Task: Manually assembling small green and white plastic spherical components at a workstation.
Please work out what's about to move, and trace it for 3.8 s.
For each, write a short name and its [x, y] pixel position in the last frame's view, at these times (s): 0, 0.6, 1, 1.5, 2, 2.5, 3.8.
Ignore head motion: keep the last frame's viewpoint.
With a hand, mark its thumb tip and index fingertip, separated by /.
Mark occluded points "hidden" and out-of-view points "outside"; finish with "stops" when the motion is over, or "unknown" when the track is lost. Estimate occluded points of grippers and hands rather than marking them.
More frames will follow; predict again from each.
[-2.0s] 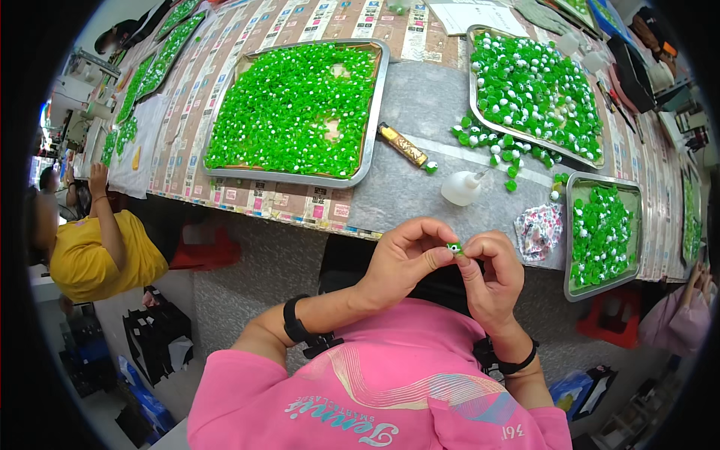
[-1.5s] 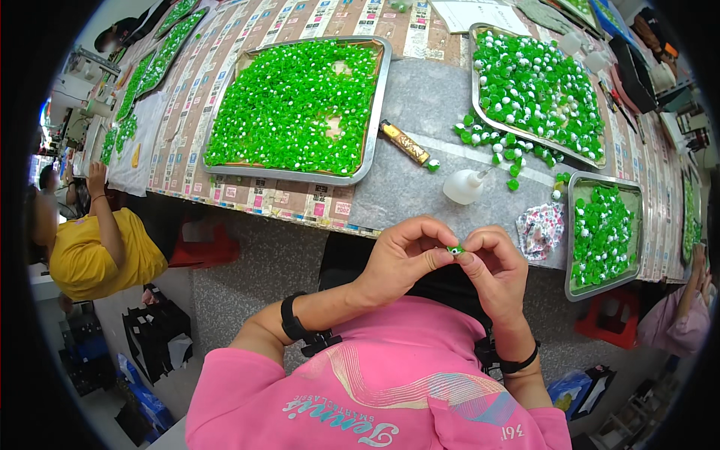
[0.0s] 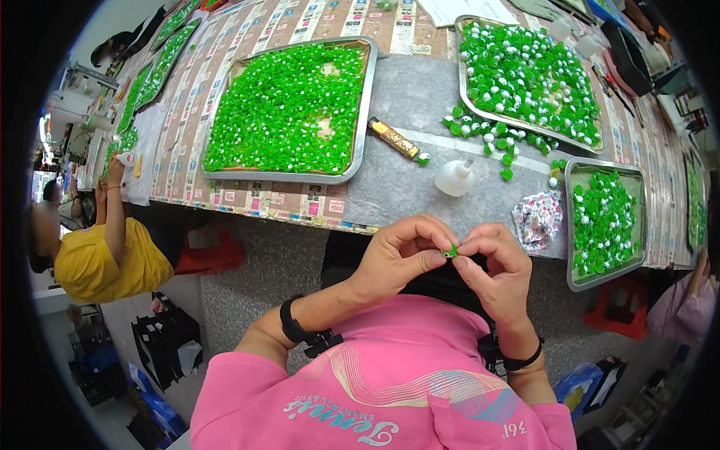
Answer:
green and white toy figure: [450, 252] [447, 251] [447, 255] [450, 260] [449, 258] [452, 263] [602, 268]
left hand: [445, 261]/[444, 248] [442, 258]/[444, 245] [442, 259]/[446, 239] [445, 263]/[448, 247] [450, 271]/[451, 247] [447, 284]/[449, 254] [288, 147]/[284, 130]
right hand: [458, 262]/[463, 251] [456, 256]/[458, 249] [458, 258]/[456, 245] [458, 263]/[457, 251] [460, 264]/[458, 251] [461, 276]/[461, 262] [597, 245]/[604, 238]

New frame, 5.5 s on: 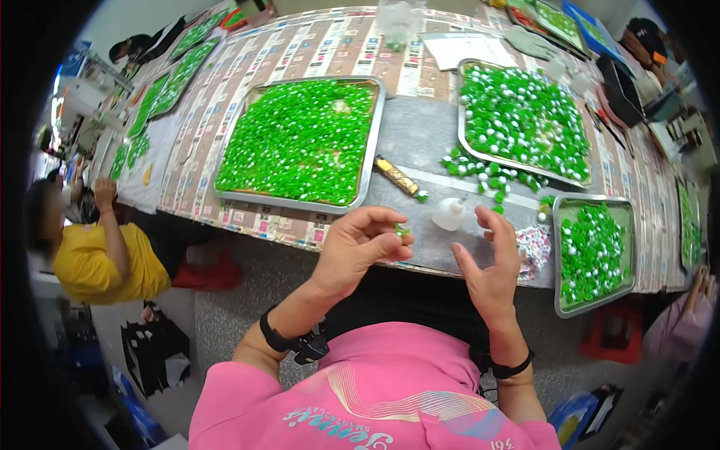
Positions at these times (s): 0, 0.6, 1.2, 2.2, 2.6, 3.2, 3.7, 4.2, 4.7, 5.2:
small green toy body piece: [401, 232] [416, 242] [427, 245] [430, 254] stops
white plastic glue bottle: [450, 214] [471, 236] [512, 271] [508, 277] [504, 276] stops
left hand: [394, 235]/[396, 217] [415, 249]/[417, 237] [423, 250]/[430, 239] [424, 259]/[427, 250] [424, 260]/[429, 251] [424, 259]/[427, 248] [425, 260]/[426, 248] [426, 258]/[427, 247] stops
right hand: [460, 249]/[483, 211] [457, 250]/[475, 215] [499, 283]/[517, 260] [496, 284]/[508, 266] [490, 285]/[505, 268] stops

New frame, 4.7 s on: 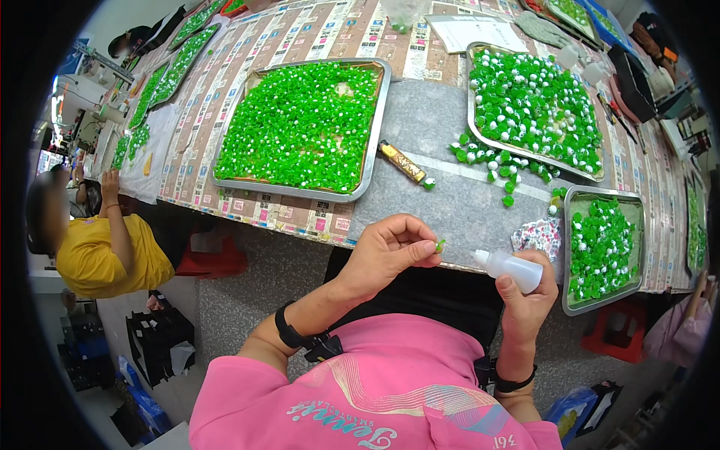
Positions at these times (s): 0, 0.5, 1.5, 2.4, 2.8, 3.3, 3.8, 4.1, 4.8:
small green toy body piece: [440, 244] [440, 247] hidden [438, 250] [438, 249] [425, 251] [429, 253] [430, 253] [446, 261]
white plastic glue bottle: [513, 270] [511, 270] [510, 272] [508, 278] [517, 272] [460, 210] stops
right hand: [498, 279]/[515, 261] [495, 278]/[512, 260] [491, 280]/[511, 263] [489, 289]/[510, 267] [496, 280]/[515, 263] [454, 223]/[466, 201] [512, 211]/[511, 196] [508, 211]/[509, 196] [458, 273]/[464, 259]

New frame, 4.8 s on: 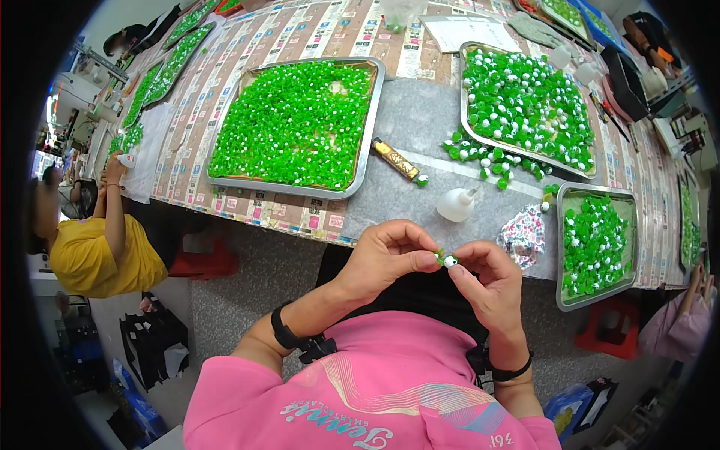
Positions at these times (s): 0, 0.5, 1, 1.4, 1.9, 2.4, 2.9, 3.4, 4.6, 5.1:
small green toy body piece: [440, 258] [441, 263] hidden hidden hidden hidden [443, 268] [446, 273] hidden hidden
round green and white toy head: [450, 261] [449, 262] [454, 267] [458, 265] [457, 265] [454, 266] [445, 259] [447, 262] [453, 246] [462, 255]
floral cloth: [521, 236] [521, 236] [521, 236] [521, 236] [521, 236] [521, 236] [521, 236] [521, 236] [521, 236] [490, 249]
left hand: [431, 258]/[431, 247] [433, 263]/[434, 254] [440, 270]/[440, 264] [445, 274]/[444, 265] [446, 274]/[454, 257] [447, 275]/[454, 262] [434, 263]/[446, 250] [438, 264]/[449, 252] [442, 248]/[454, 244] [455, 252]/[461, 257]
right hand: [452, 269]/[457, 255] [454, 270]/[456, 257] [456, 278]/[460, 266] [461, 275]/[466, 261] [462, 275]/[465, 263] [462, 272]/[468, 254] [461, 270]/[468, 244] [458, 271]/[469, 248] [487, 258]/[499, 244] [480, 269]/[483, 257]

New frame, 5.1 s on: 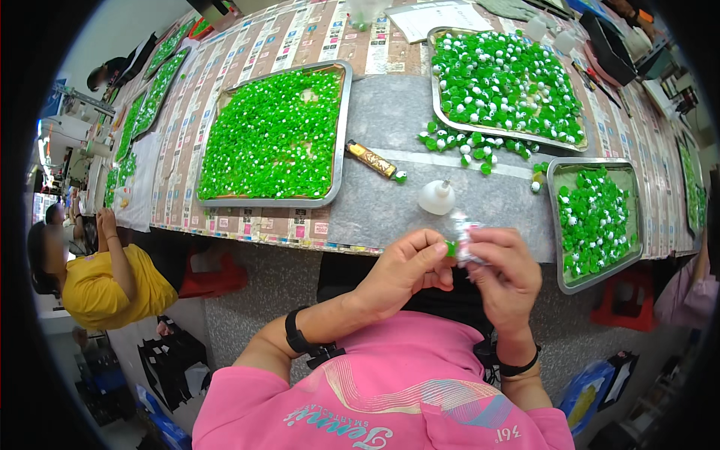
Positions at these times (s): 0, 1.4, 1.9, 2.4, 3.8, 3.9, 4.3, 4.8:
round green and white toy head: [450, 249] hidden [456, 251] [464, 256] hidden hidden hidden hidden
floral cloth: [469, 242] [472, 258] [494, 211] [488, 213] stops
left hand: [442, 246]/[450, 250] [453, 254]/[456, 258] [456, 264]/[452, 246] [457, 270]/[460, 248] [393, 236]/[398, 231] [351, 206]/[353, 197] [286, 189]/[277, 159] [289, 181]/[287, 159]
right hand: [470, 262]/[471, 249] [463, 262]/[471, 248] [490, 249]/[499, 228] [472, 263]/[474, 251] [617, 239]/[624, 231] [597, 239]/[603, 231] [506, 221]/[509, 203] [540, 205]/[546, 182]

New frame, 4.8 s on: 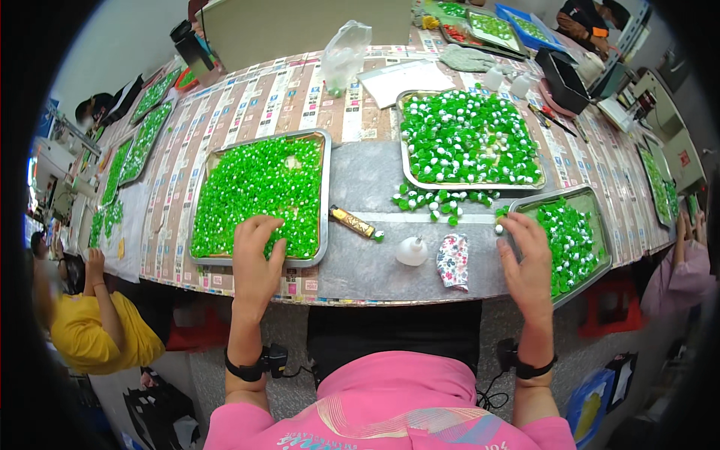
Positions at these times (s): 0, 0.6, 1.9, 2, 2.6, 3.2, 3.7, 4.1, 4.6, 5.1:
pile of loose green and white balls: [442, 201] [442, 201] [442, 201] [442, 201] [442, 201] [442, 207] [443, 223] [446, 223] [441, 226] [443, 233]
left hand: [280, 243]/[278, 223] [345, 181]/[352, 161] [408, 189]/[407, 187] [408, 189]/[407, 185] [395, 176]/[397, 174] [410, 185]/[408, 177] [430, 204]/[431, 194] [438, 201]/[434, 186] [415, 218]/[417, 200] [437, 229]/[441, 219]
right hand: [504, 244]/[507, 224] [548, 198]/[549, 175] [523, 154]/[522, 150] [523, 153]/[522, 149] [519, 170]/[520, 159] [475, 212]/[457, 192] [472, 218]/[452, 198] [478, 208]/[463, 184] [461, 207]/[442, 182] [454, 210]/[448, 201]

